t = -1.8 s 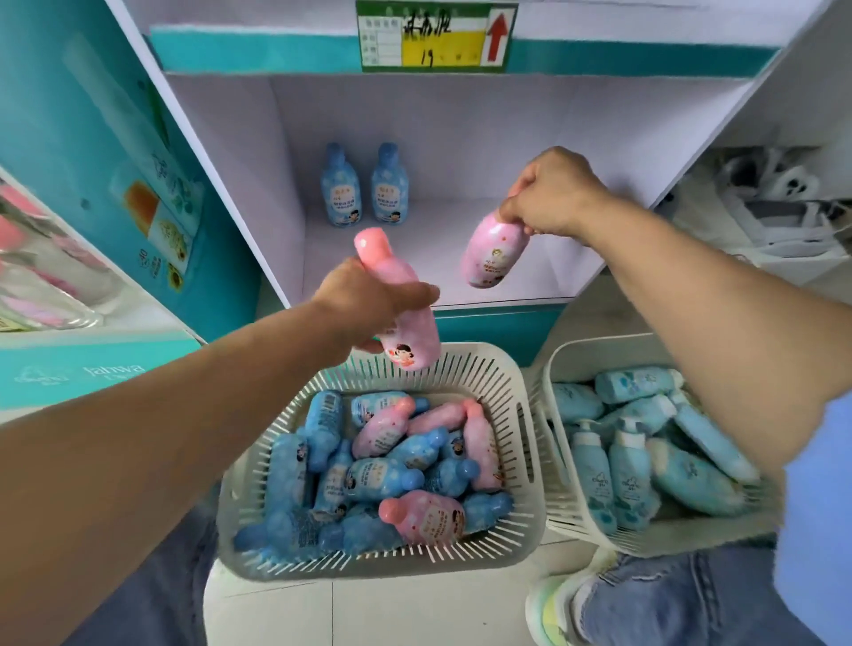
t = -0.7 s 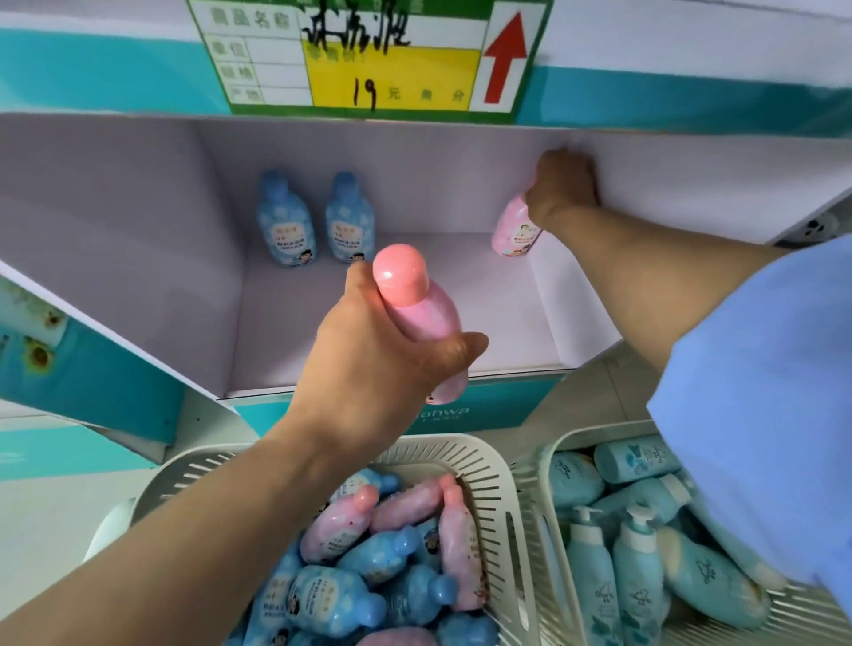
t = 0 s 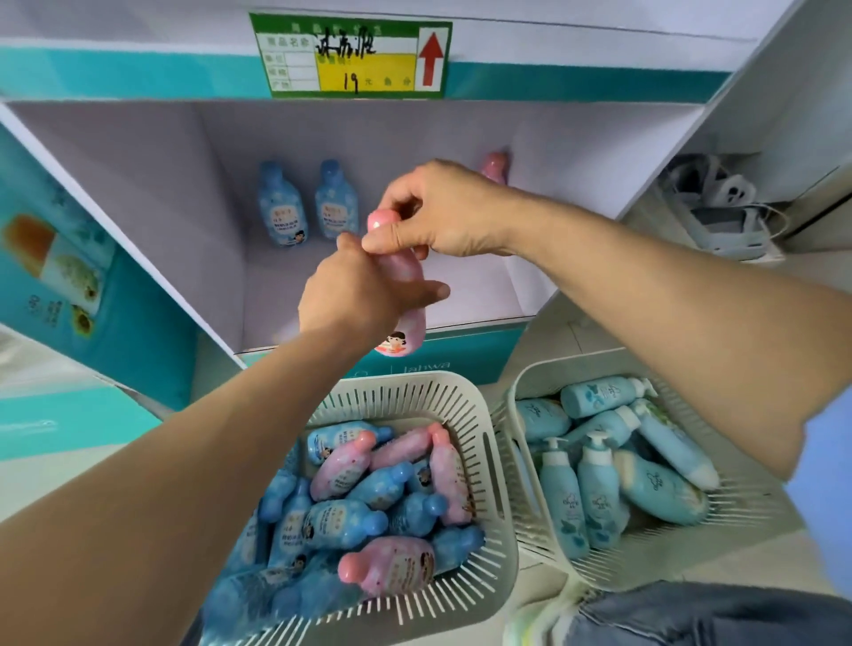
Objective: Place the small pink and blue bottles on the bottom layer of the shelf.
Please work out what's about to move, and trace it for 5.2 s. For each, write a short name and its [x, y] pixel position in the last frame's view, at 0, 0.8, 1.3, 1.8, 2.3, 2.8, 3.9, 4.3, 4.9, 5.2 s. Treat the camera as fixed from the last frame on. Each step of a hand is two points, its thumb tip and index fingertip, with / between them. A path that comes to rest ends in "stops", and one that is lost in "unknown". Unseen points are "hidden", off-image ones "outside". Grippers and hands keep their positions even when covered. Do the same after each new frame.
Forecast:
small pink bottle: [397, 286] [443, 201] [449, 187] stops
small blue bottle: [381, 486] [381, 486] [381, 486] [381, 486] [381, 486] [406, 446] [398, 362] [396, 229] [379, 207] [375, 201]
small blue bottle: [342, 523] [342, 523] [342, 523] [342, 523] [342, 523] [377, 515] [324, 443] [295, 310] [313, 269] [302, 268]
left hand: [446, 283]/[368, 256] [376, 258]/[376, 252] [352, 321]/[357, 311] [318, 469]/[326, 457] [316, 467]/[327, 458] [383, 497]/[379, 463] [347, 450]/[332, 397] [328, 315]/[294, 256] [324, 275]/[300, 229] [326, 273]/[296, 224]
right hand: [359, 243]/[376, 238] [454, 163]/[450, 161] [401, 248]/[391, 234] [400, 451]/[389, 441] [387, 486]/[387, 468] [416, 433]/[406, 421] [402, 343]/[405, 331] [391, 186]/[397, 173] [377, 170]/[380, 159] [373, 160]/[369, 149]

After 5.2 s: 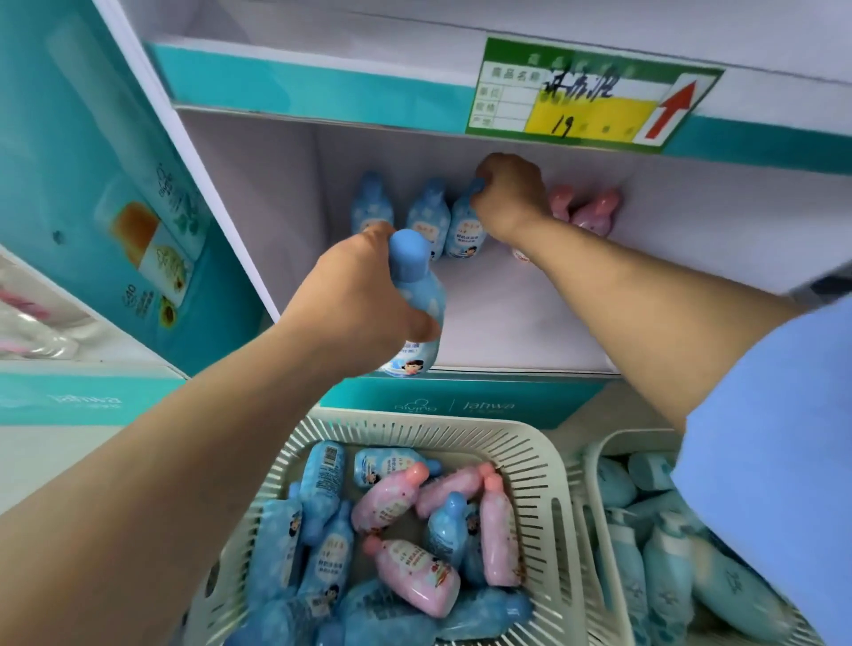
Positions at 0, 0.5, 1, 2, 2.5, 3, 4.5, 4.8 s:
small blue bottle: [414, 306] [418, 346] [364, 251] [345, 240] stops
small blue bottle: [321, 487] [321, 487] [321, 487] [321, 487] [321, 487] [321, 487] [332, 495] [367, 488]
left hand: [444, 318]/[415, 257] [452, 351]/[421, 305] [347, 328]/[355, 331] [332, 480]/[337, 465] [282, 504]/[289, 489] [280, 557]/[283, 542] [284, 551]/[297, 480] [285, 565]/[294, 484]
right hand: [484, 186]/[479, 173] [401, 294]/[402, 278] [367, 224]/[375, 232] [406, 426]/[402, 416] [347, 487]/[339, 482] [322, 552]/[318, 541] [327, 490]/[318, 478] [382, 507]/[378, 491]

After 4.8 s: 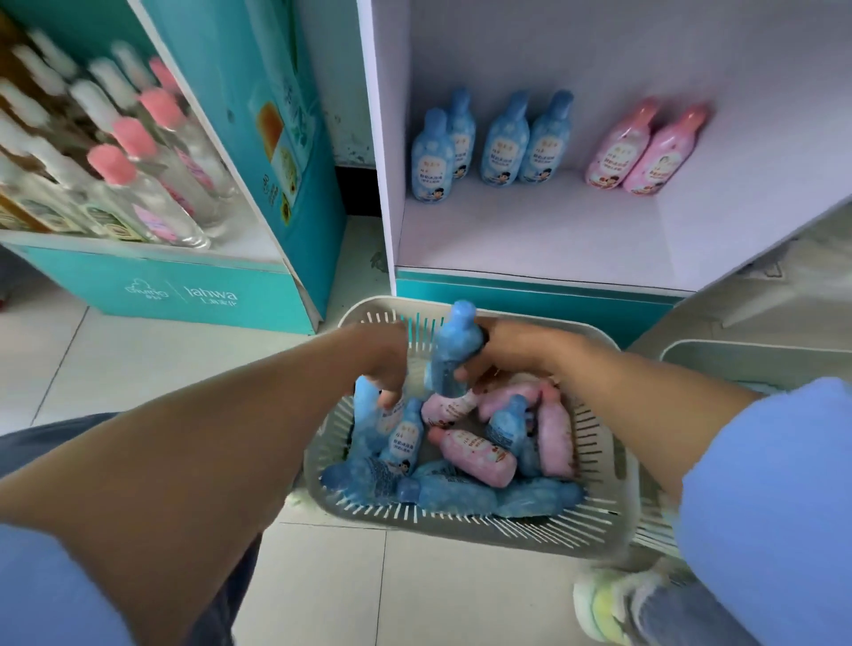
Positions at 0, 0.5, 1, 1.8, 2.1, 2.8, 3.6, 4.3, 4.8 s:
small blue bottle: [454, 349] [525, 302] [546, 254] [500, 164] [479, 158] stops
small blue bottle: [371, 402] [424, 388] [455, 335] [455, 232] [453, 183] [480, 177] [555, 158] [528, 165] [530, 167]
left hand: [386, 403]/[388, 352] [436, 399]/[432, 349] [466, 343]/[447, 312] [475, 237]/[444, 196] [476, 192]/[437, 154] [500, 182]/[455, 154] [502, 211]/[510, 187] [491, 218]/[505, 191] [519, 367]/[526, 354]
right hand: [461, 378]/[459, 363] [539, 258]/[491, 285] [554, 185]/[529, 215] [481, 182]/[505, 142] [476, 171]/[485, 141] [515, 98]/[509, 132] [534, 172]/[557, 133] [539, 166]/[555, 133] [552, 328]/[548, 320]

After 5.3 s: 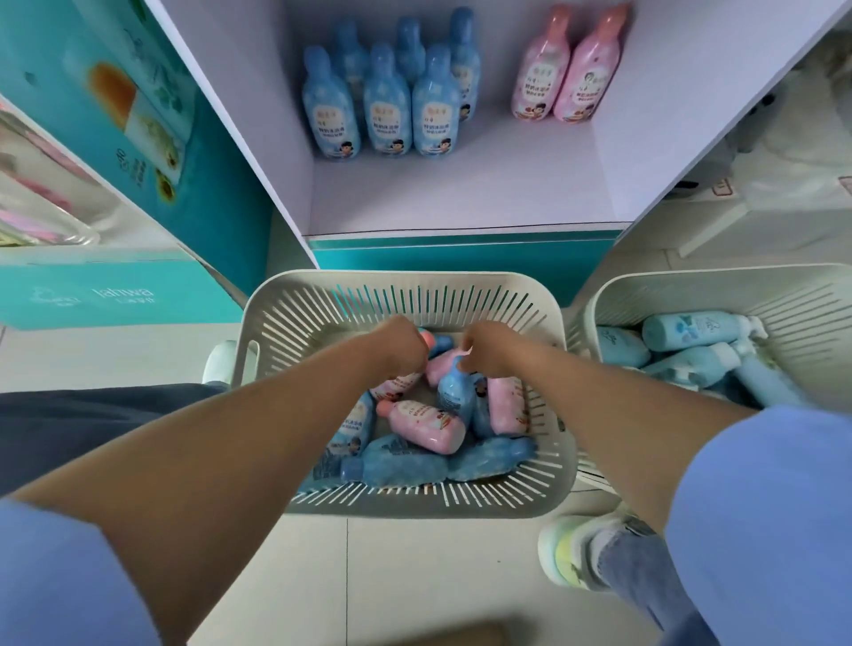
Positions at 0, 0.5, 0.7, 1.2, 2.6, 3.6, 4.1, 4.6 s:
small blue bottle: [455, 388] [454, 383] [436, 353] [409, 352] [528, 181] [485, 112] [479, 108] [482, 98]
small blue bottle: [397, 468] [397, 468] [397, 468] [405, 466] [387, 275] [388, 123] [399, 141] [378, 178]
left hand: [421, 348]/[424, 348] [370, 393]/[368, 382] [369, 431]/[365, 416] [364, 484]/[366, 456] [395, 207]/[365, 210] [379, 79]/[359, 92] [380, 94]/[377, 100] [365, 132]/[359, 120]
right hand: [465, 360]/[471, 361] [444, 372]/[452, 357] [422, 340]/[426, 321] [399, 344]/[394, 325] [514, 77]/[555, 68] [490, 31]/[503, 28] [460, 44]/[469, 53] [354, 206]/[345, 160]

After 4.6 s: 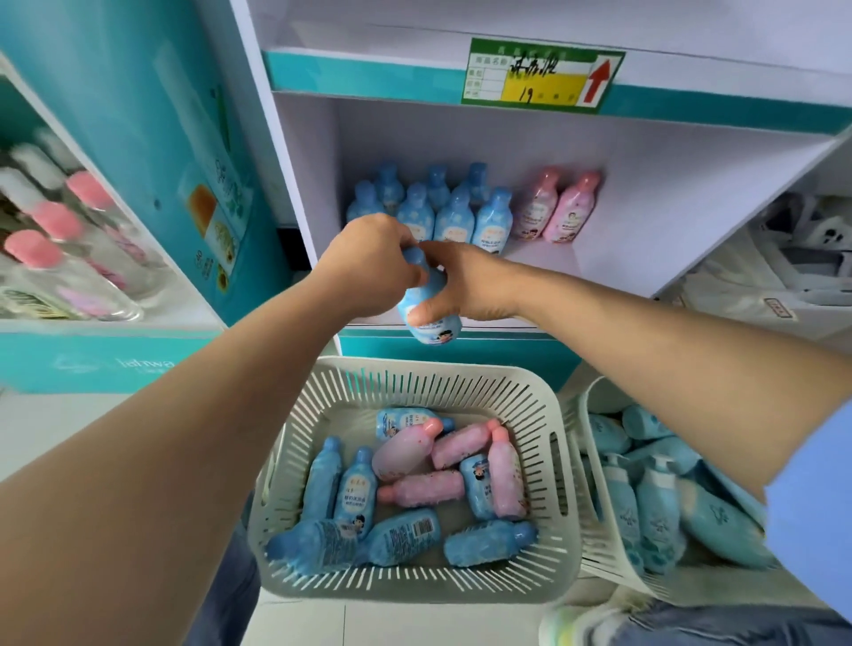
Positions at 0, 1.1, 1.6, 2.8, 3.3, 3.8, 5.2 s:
small blue bottle: [429, 298] [361, 246] stops
small blue bottle: [314, 546] [314, 546] [314, 546] hidden [418, 467] [424, 482] [362, 308]
small blue bottle: [489, 542] [489, 542] [489, 542] [489, 542] [489, 542] [478, 534] [423, 262]
left hand: [424, 267]/[416, 255] [306, 266]/[326, 272] [348, 490]/[338, 464] unknown
right hand: [407, 318]/[401, 282] [367, 249]/[378, 216] [412, 393]/[402, 388] [492, 505]/[484, 493] [513, 521]/[503, 507] [497, 524]/[496, 496] [424, 232]/[438, 227]

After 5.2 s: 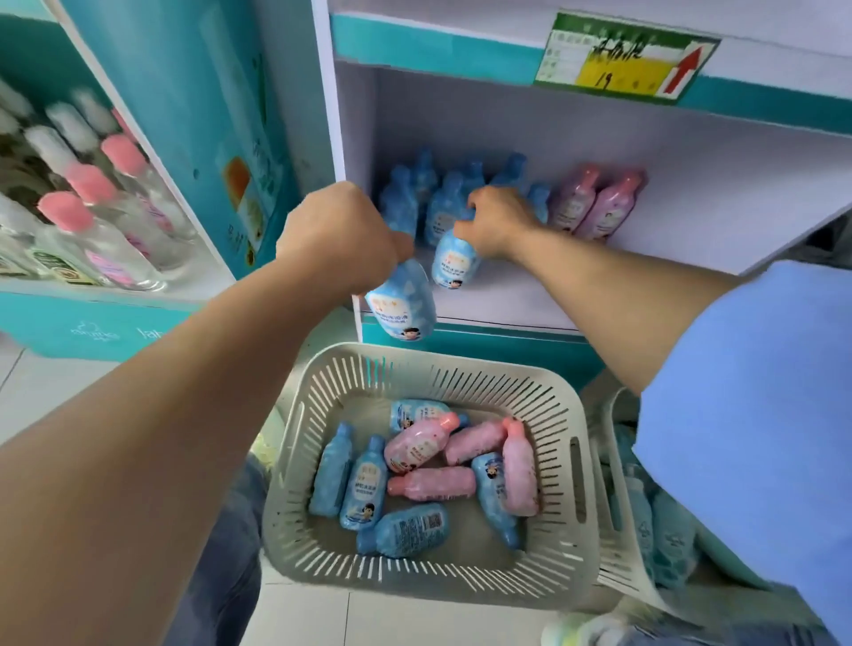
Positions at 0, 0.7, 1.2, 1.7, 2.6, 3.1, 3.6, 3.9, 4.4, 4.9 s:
small blue bottle: [399, 296] [421, 298] [483, 317] [481, 242] stops
small blue bottle: [457, 253] [442, 240] stops
small pink bottle: [421, 441] [421, 441] [421, 441] [421, 441] [421, 441] [421, 441] [453, 425] [452, 428] [452, 437] [568, 382]
small pink bottle: [477, 440] [477, 440] [477, 440] [477, 440] [477, 440] [477, 440] [471, 440] [472, 442] [495, 440] [621, 342]
left hand: [404, 238]/[370, 255] [428, 237]/[388, 258] [494, 249]/[452, 284] [404, 249]/[395, 260] [402, 390]/[400, 397] [437, 427]/[427, 411] [452, 417]/[453, 412] [445, 423]/[453, 412] [461, 392]/[465, 392] [538, 320]/[549, 310]
right hand: [461, 221]/[473, 218] [455, 219]/[437, 220] [463, 327]/[450, 295] [472, 254]/[486, 222] [470, 385]/[458, 383] [493, 410]/[487, 408] [498, 431]/[488, 424] [508, 446]/[504, 431] [498, 423]/[505, 424] [629, 302]/[634, 305]

